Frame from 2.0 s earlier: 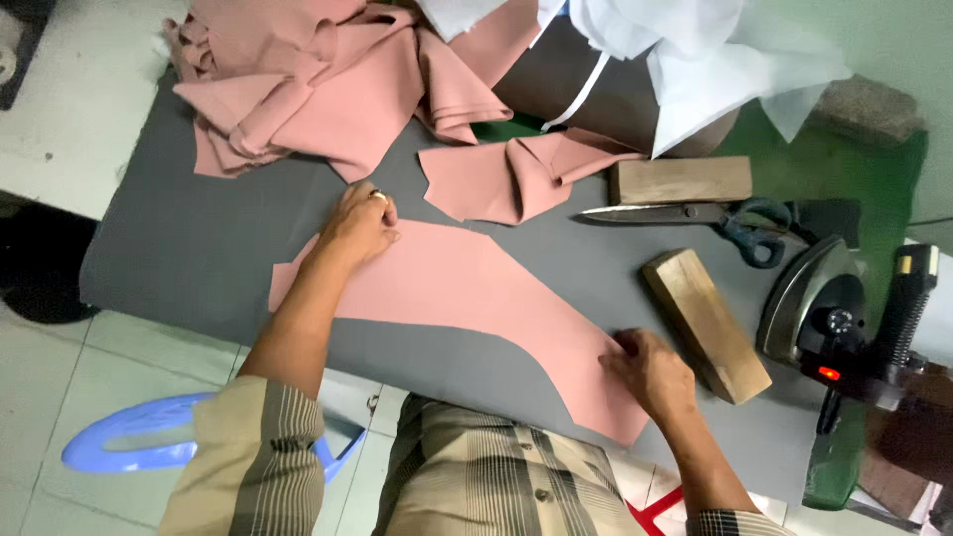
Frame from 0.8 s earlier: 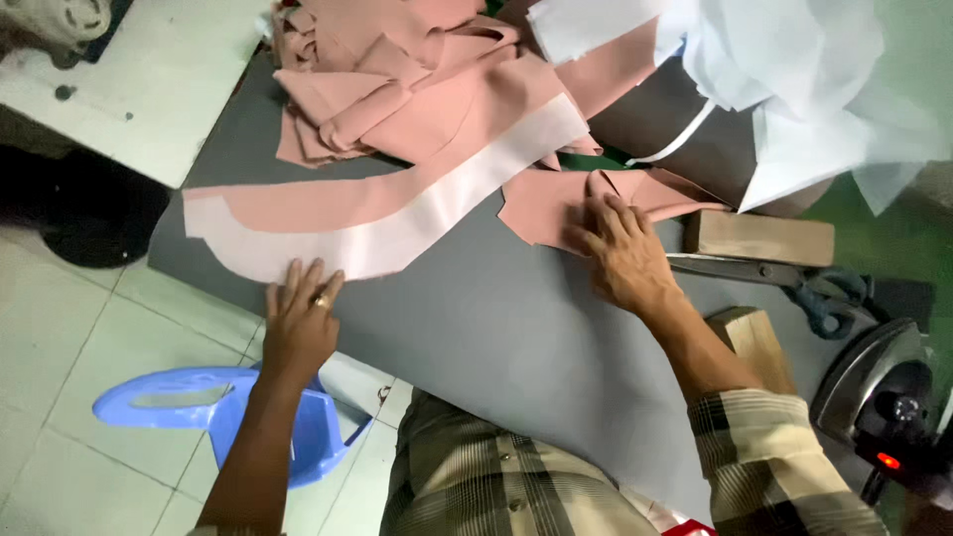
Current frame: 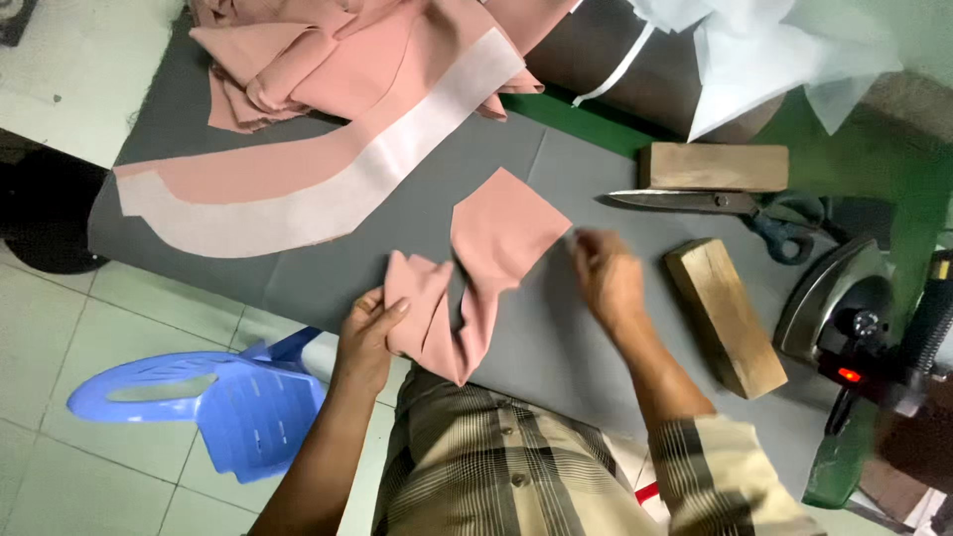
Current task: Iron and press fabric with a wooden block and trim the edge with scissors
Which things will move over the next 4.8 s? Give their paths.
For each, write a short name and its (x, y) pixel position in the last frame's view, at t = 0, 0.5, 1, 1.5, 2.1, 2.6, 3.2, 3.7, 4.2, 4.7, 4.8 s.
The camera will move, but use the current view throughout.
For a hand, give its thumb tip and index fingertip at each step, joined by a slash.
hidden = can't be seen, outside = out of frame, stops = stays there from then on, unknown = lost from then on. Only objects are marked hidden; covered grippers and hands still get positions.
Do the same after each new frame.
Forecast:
plain curved pink fabric piece: (469, 290) (497, 231) (519, 238) (531, 239) (521, 290) (515, 294) (503, 287) (507, 293) (510, 289) (521, 291) (521, 291)
wooden pressing block: (727, 317) (727, 317) (722, 293) (736, 288) stops
left hand: (418, 296)/(411, 290) (314, 258)/(280, 233) (379, 248)/(379, 238) (416, 223)/(412, 214) (359, 301)/(365, 296) (505, 376)/(500, 339) (629, 415)/(628, 397) (357, 257)/(330, 241) (344, 263)/(329, 245) (335, 262)/(325, 246) (334, 260)/(319, 244)
right hand: (574, 249)/(578, 237) (698, 280)/(723, 273) (712, 334)/(732, 295) (656, 312)/(665, 303) (695, 419)/(690, 413) (665, 410)/(660, 409) (738, 387)/(660, 366) (597, 365)/(659, 337) (712, 384)/(712, 383) (710, 399)/(720, 375) (707, 376)/(730, 377)

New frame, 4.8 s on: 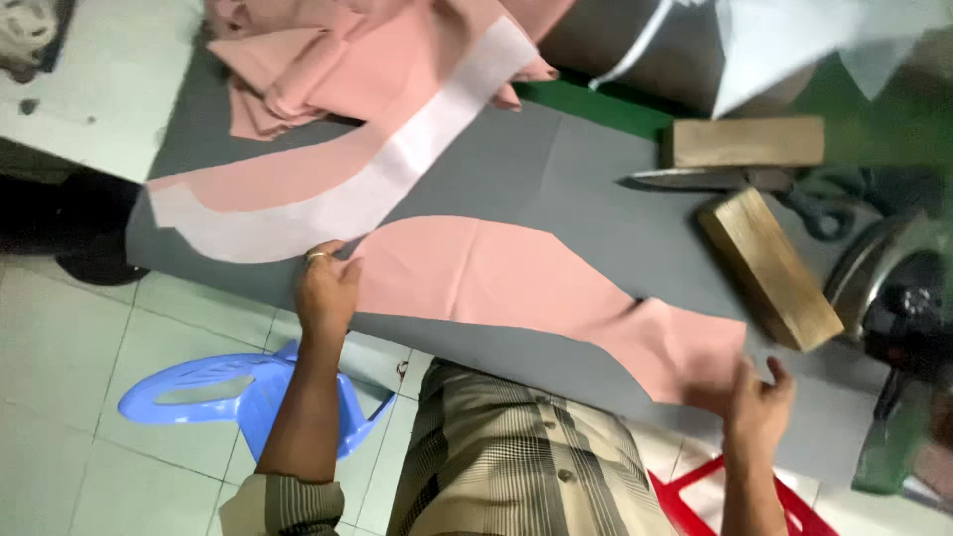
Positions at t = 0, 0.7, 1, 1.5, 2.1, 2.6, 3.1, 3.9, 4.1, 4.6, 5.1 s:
pink fabric piece with white interfacing: (365, 164) (365, 164) (365, 164) (365, 164) (365, 164) (365, 164) (365, 164) (373, 163) (371, 159) (330, 136) (522, 287)
plain curved pink fabric piece: (543, 283) (543, 298) (549, 299) (542, 286) (542, 271) (548, 278) (550, 273) (558, 275) (715, 374) stops
left hand: (358, 261)/(342, 246) (571, 326)/(579, 282) (579, 332)/(588, 286) (444, 227)/(429, 196) (436, 212)/(428, 194) (399, 240)/(394, 225) (479, 276)/(482, 257) (297, 251)/(285, 226) (268, 257)/(277, 228) (81, 125)/(119, 94) (408, 256)/(405, 253)
right hand: (744, 361)/(769, 361) (710, 433)/(743, 428) (696, 407)/(727, 391) (651, 312)/(657, 297) (593, 247)/(612, 239) (707, 377)/(725, 369) (668, 376)/(680, 365) (484, 198)/(483, 192) (440, 172)/(426, 162) (430, 145)/(412, 123) (619, 317)/(623, 332)

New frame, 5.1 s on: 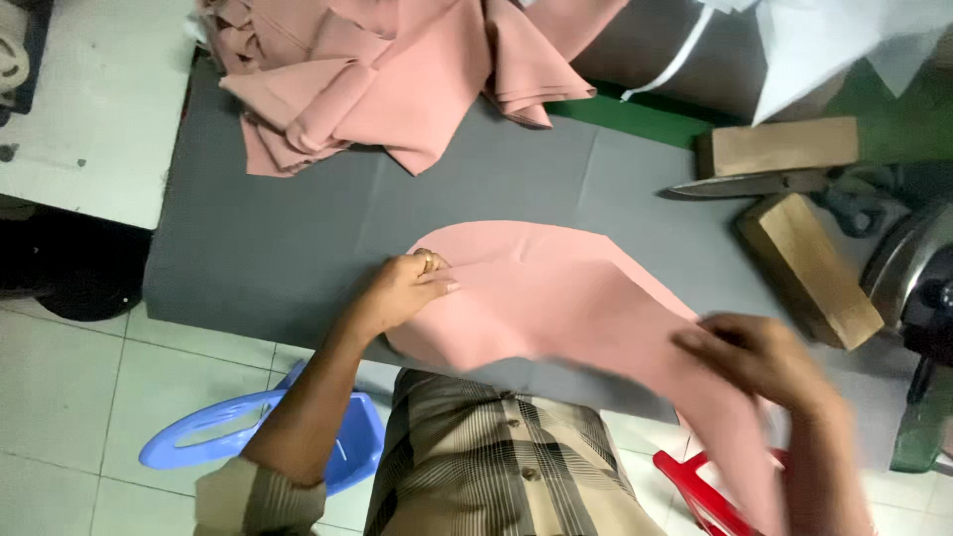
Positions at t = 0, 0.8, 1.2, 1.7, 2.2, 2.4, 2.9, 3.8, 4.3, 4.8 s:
pink fabric piece with white interfacing: (581, 313) (569, 296) (572, 285) (579, 281) (572, 284) (571, 283) (567, 283) (591, 282) (618, 287) (629, 297)
left hand: (455, 287)/(449, 282) (419, 284)/(405, 271) (424, 272)/(409, 266) (432, 259)/(412, 257) (396, 280)/(373, 252) (391, 281)/(381, 294) (377, 281)/(368, 271) (558, 291)/(557, 268) (558, 292)/(573, 267) (602, 311)/(621, 295)
right hand: (682, 338)/(683, 349) (647, 316)/(671, 311) (664, 310)/(670, 311) (646, 294)/(662, 303) (646, 296)/(681, 319) (647, 296)/(670, 321) (637, 293)/(662, 314) (639, 289)/(659, 301) (746, 375)/(752, 366) (757, 383)/(754, 395)

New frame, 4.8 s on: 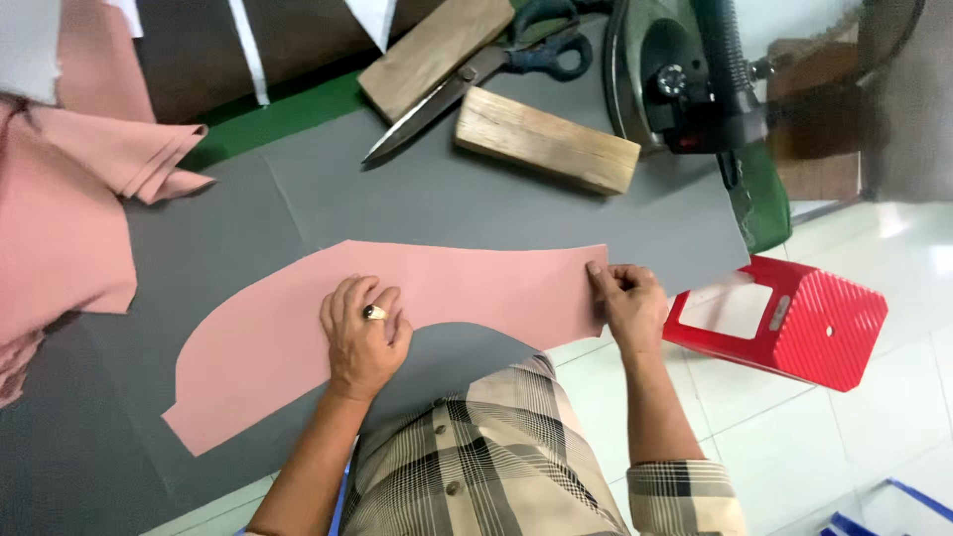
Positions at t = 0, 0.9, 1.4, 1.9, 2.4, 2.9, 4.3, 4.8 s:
left hand: (397, 314)/(397, 292) (378, 305)/(344, 268) (333, 335)/(286, 307) (227, 416)/(172, 411) (194, 419)/(192, 425) (196, 420)/(199, 420) (362, 327)/(323, 285) (362, 324)/(320, 283)
right hand: (592, 269)/(600, 279) (526, 274)/(546, 247) (487, 297)/(528, 247) (477, 301)/(523, 249) (445, 318)/(473, 258) (426, 329)/(443, 269) (601, 255)/(613, 258) (598, 253)/(612, 259)

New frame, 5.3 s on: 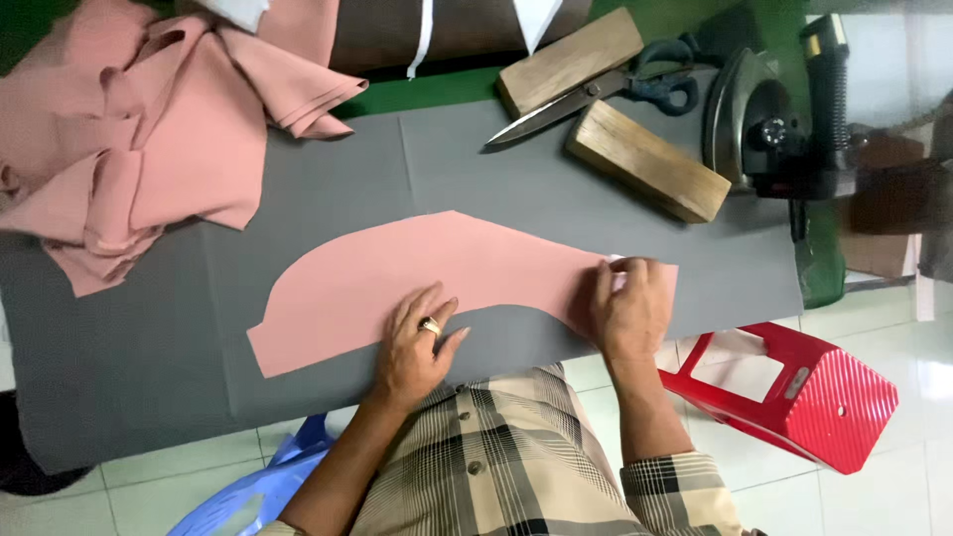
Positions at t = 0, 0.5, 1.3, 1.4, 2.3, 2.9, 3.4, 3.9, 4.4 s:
pink fabric piece with white interfacing: (469, 264) (424, 282) (255, 118) (273, 57) (395, 135) stops
steam iron with black handle: (771, 134) (771, 134) (771, 134) (765, 131) (537, 296) (309, 276) (258, 360) (337, 283) (362, 235)
left hand: (466, 331)/(457, 301) (340, 311)/(323, 298) (213, 97)/(204, 91) (275, 79)/(270, 33) (375, 314)/(330, 280) (330, 350)/(271, 328) (183, 420)/(119, 415) (356, 328)/(306, 289) (397, 330)/(347, 298)
right hand: (604, 265)/(616, 273) (525, 272)/(525, 261) (739, 136)/(762, 121) (768, 108)/(810, 97) (520, 302)/(557, 275) (294, 297)/(334, 271) (232, 426)/(257, 385) (314, 280)/(368, 256) (350, 257)/(387, 230)

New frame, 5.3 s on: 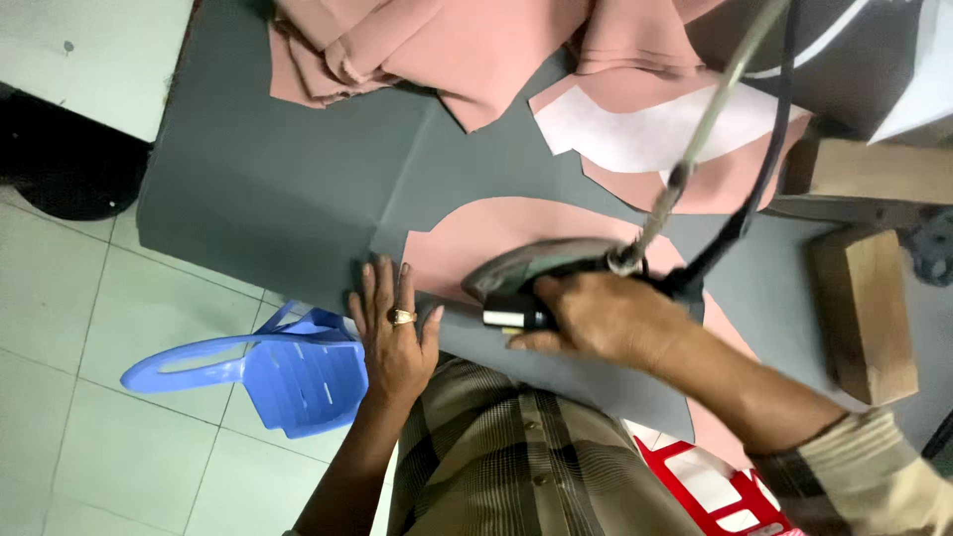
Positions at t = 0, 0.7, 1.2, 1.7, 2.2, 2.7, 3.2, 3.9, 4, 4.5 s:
wooden pressing block: (867, 314) (867, 314) (867, 314) (867, 314) (867, 314) (867, 314) (858, 313) (647, 315) (622, 279) (501, 225)
steam iron with black handle: (573, 290) (581, 324) (471, 261) (604, 268) (754, 306) (751, 399) (776, 410) (832, 433) (825, 425) (737, 344)
left hand: (439, 306)/(408, 265) (465, 310)/(423, 258) (420, 307)/(376, 267) (492, 321)/(460, 268) (570, 296)/(564, 236) (702, 287)/(719, 242) (837, 358)/(929, 354) (654, 361)/(707, 340) (645, 318)/(671, 289) (531, 260)/(557, 196)
right hand: (523, 348)/(550, 315) (530, 371)/(565, 336) (423, 298)/(440, 276) (568, 286)/(609, 278) (717, 307)/(739, 312) (701, 423)/(720, 400) (754, 396)/(767, 410) (810, 426)/(819, 433) (800, 439)/(814, 431) (680, 340)/(693, 330)

